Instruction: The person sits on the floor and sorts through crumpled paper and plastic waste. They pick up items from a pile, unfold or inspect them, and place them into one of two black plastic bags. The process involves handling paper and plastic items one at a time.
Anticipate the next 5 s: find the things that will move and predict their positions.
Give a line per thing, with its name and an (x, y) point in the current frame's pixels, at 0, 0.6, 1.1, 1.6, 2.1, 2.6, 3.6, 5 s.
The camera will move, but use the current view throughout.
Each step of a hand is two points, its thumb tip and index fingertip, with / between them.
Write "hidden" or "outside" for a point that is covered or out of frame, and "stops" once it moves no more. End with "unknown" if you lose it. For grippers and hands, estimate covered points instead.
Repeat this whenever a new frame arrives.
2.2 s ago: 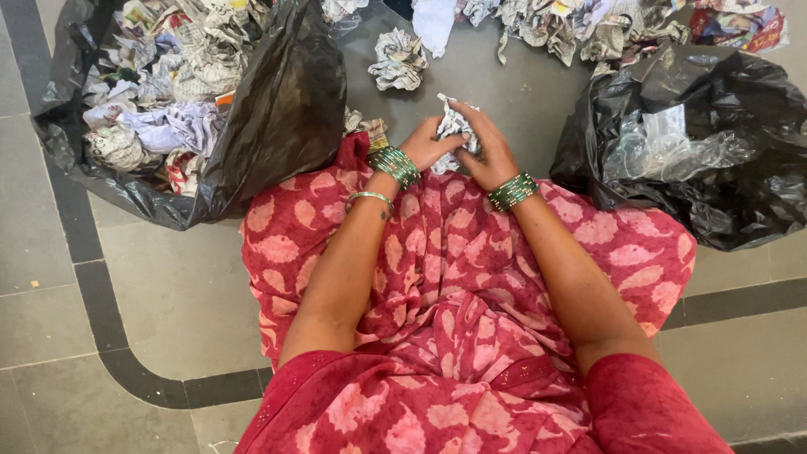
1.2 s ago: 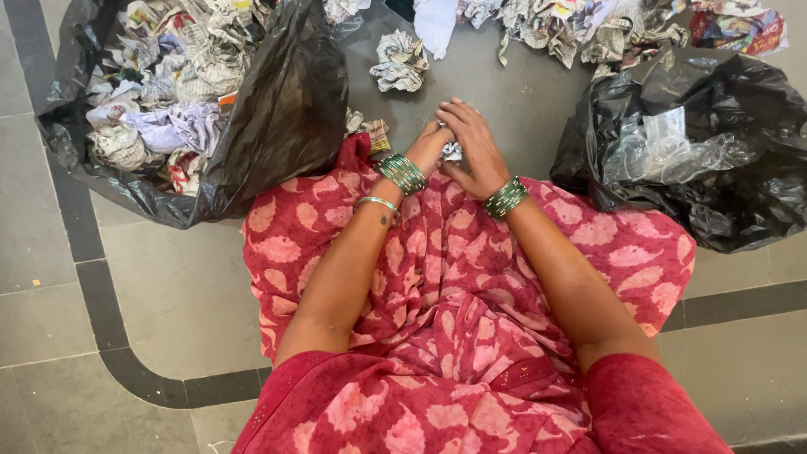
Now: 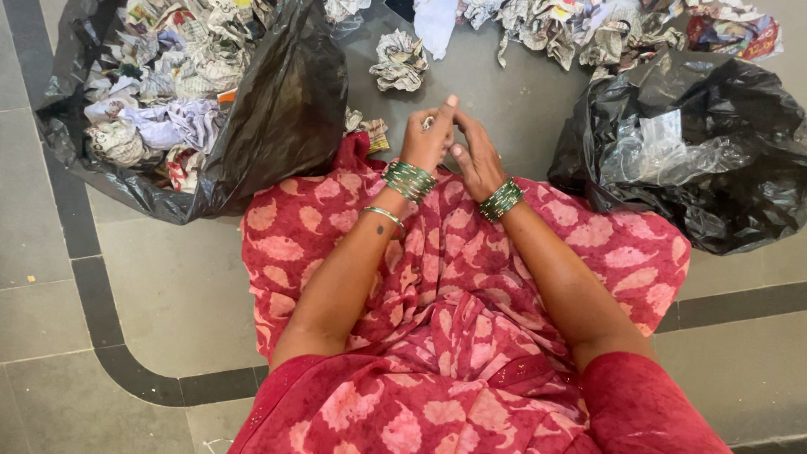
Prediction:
small crumpled white printed paper: (430, 124) (150, 11) hidden hidden hidden hidden hidden hidden
crumpled newspaper piece with yellow spots: (400, 61) (400, 61) (400, 61) (400, 61) (442, 105) (446, 136) (460, 136) (459, 111)
left hand: (449, 97)/(448, 132) (201, 22)/(194, 30) (297, 61)/(274, 23) (402, 128)/(404, 101) (446, 128)/(453, 110) (455, 152)/(432, 101) (442, 112)/(434, 115) (411, 99)/(411, 85)
right hand: (454, 144)/(455, 109) (447, 146)/(444, 121) (446, 147)/(442, 122) (446, 148)/(441, 123) (449, 146)/(469, 98) (465, 134)/(465, 129) (471, 136)/(485, 90) (520, 97)/(514, 99)

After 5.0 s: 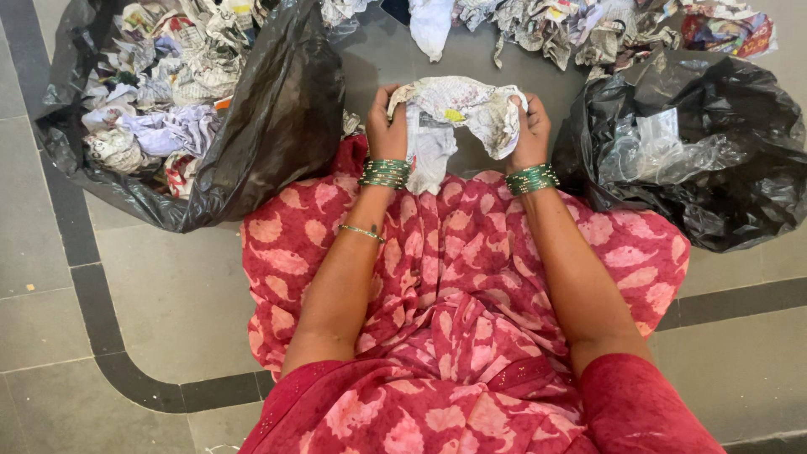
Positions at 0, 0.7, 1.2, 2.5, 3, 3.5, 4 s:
crumpled newspaper piece with yellow spots: (454, 113) (443, 123) (403, 112) (463, 125) (467, 127) (473, 115) (462, 108)
left hand: (405, 101)/(405, 87) (409, 112)/(403, 86) (368, 93)/(361, 71) (447, 113)/(442, 102) (441, 106)/(424, 85) (442, 109)/(433, 93) (424, 94)/(414, 82)
right hand: (515, 98)/(509, 100) (462, 145)/(471, 90) (473, 158)/(456, 116) (472, 121)/(486, 118) (501, 103)/(501, 112) (498, 107)/(504, 92) (477, 121)/(476, 109)

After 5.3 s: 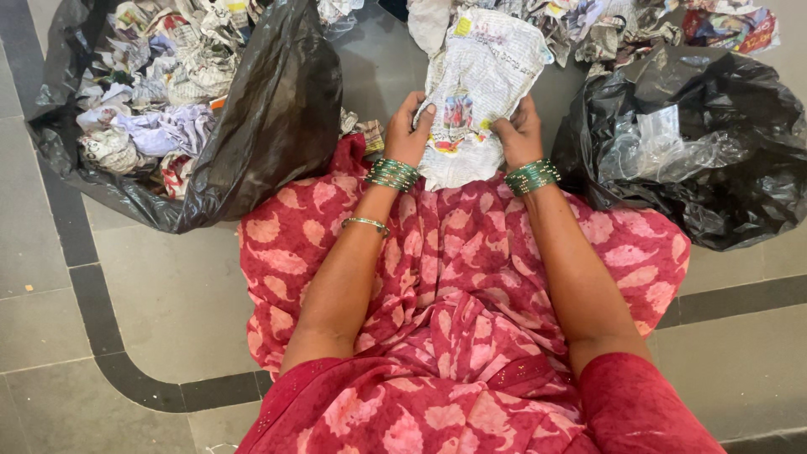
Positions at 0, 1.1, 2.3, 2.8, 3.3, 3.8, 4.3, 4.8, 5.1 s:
crumpled newspaper piece with yellow spots: (477, 95) (439, 122) (460, 108) (466, 110) (441, 110) (442, 115) (452, 131) (437, 134) (431, 130)
left hand: (433, 107)/(429, 99) (401, 107)/(409, 97) (456, 123)/(424, 84) (466, 133)/(458, 85) (439, 115)/(431, 80) (428, 109)/(433, 87) (459, 118)/(455, 105) (424, 101)/(428, 110) (419, 105)/(420, 92)
right hand: (495, 123)/(507, 82) (471, 132)/(465, 116) (478, 134)/(483, 89) (480, 134)/(473, 92) (442, 165)/(448, 100) (448, 147)/(444, 122) (465, 124)/(467, 127) (442, 149)/(453, 125) (433, 154)/(435, 112)

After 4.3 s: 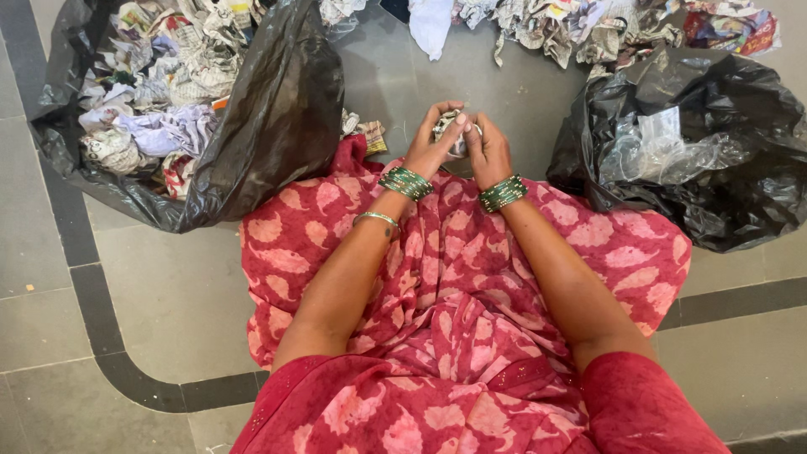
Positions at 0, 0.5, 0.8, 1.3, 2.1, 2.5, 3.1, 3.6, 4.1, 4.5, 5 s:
crumpled newspaper piece with yellow spots: (453, 131) (437, 135) (431, 131) (451, 135) (467, 154) (464, 164) (467, 142) (434, 135) (232, 94) (223, 109) (214, 125)
left hand: (459, 118)/(455, 106) (425, 101)/(429, 111) (419, 105)/(420, 92) (433, 105)/(437, 89) (454, 119)/(467, 109) (457, 127)/(465, 116) (463, 128)/(468, 145) (422, 102)/(437, 128) (201, 52)/(225, 79) (209, 70)/(170, 33) (216, 84)/(205, 73)
right hand: (466, 124)/(468, 127) (442, 149)/(453, 125) (433, 154)/(435, 112) (450, 142)/(451, 118) (472, 123)/(468, 149) (470, 127)/(467, 100) (473, 130)/(469, 99) (459, 126)/(462, 101) (453, 133)/(457, 104) stops

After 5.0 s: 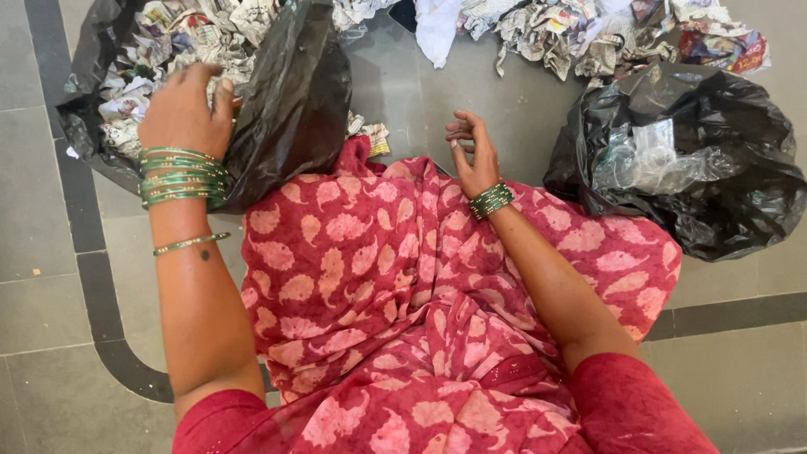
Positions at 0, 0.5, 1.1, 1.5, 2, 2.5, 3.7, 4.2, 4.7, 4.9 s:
crumpled newspaper piece with blue-purple advert: (368, 134) (359, 123) (352, 115) (436, 124) (456, 120) (442, 108) (443, 123) (448, 121) (474, 66) (465, 75)
left hand: (228, 82)/(218, 71) (398, 128)/(394, 108) (378, 127)/(376, 118) (433, 118)/(429, 99) (437, 122)/(437, 106) (409, 92)/(412, 93) (401, 83)/(400, 82) (397, 78)/(398, 78) (447, 116)/(440, 105) (430, 109)/(431, 108)
right hand: (455, 142)/(459, 113) (456, 146)/(456, 120) (456, 147)/(457, 121) (447, 145)/(466, 106) (465, 136)/(475, 104) (467, 140)/(472, 126) (491, 129)/(487, 128) (499, 115)/(501, 121) (490, 120)/(495, 114) (478, 126)/(483, 117)

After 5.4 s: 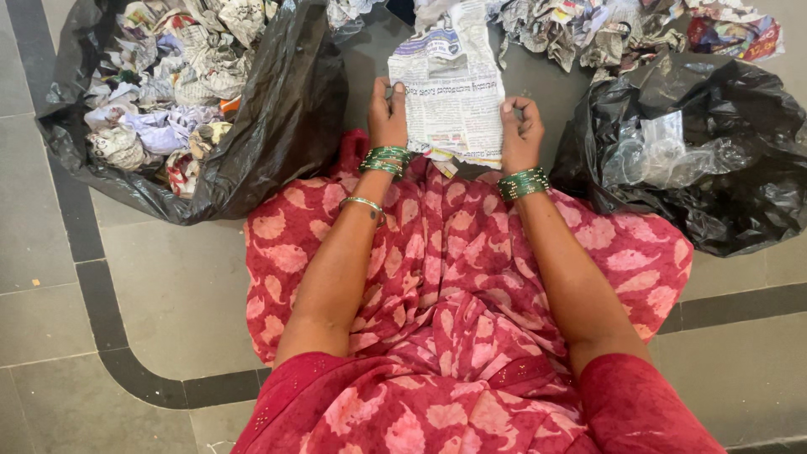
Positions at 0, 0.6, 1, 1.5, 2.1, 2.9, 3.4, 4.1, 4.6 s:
crumpled newspaper piece with blue-purple advert: (450, 91) (461, 141) (457, 132) (455, 134) (466, 124) (465, 124) (429, 109) (441, 123) (433, 114)
left hand: (402, 85)/(403, 84) (422, 91)/(437, 109) (416, 101)/(413, 72) (416, 87)/(410, 74) (449, 129)/(443, 105) (451, 116)/(455, 114) (427, 117)/(426, 77) (447, 119)/(437, 113) (427, 103)/(437, 93)
right hand: (504, 106)/(502, 106) (477, 122)/(477, 115) (492, 111)/(487, 106) (499, 105)/(480, 115) (501, 107)/(497, 94) (475, 129)/(465, 105) (427, 171)/(439, 111) (451, 143)/(464, 114) (441, 175)/(439, 144)

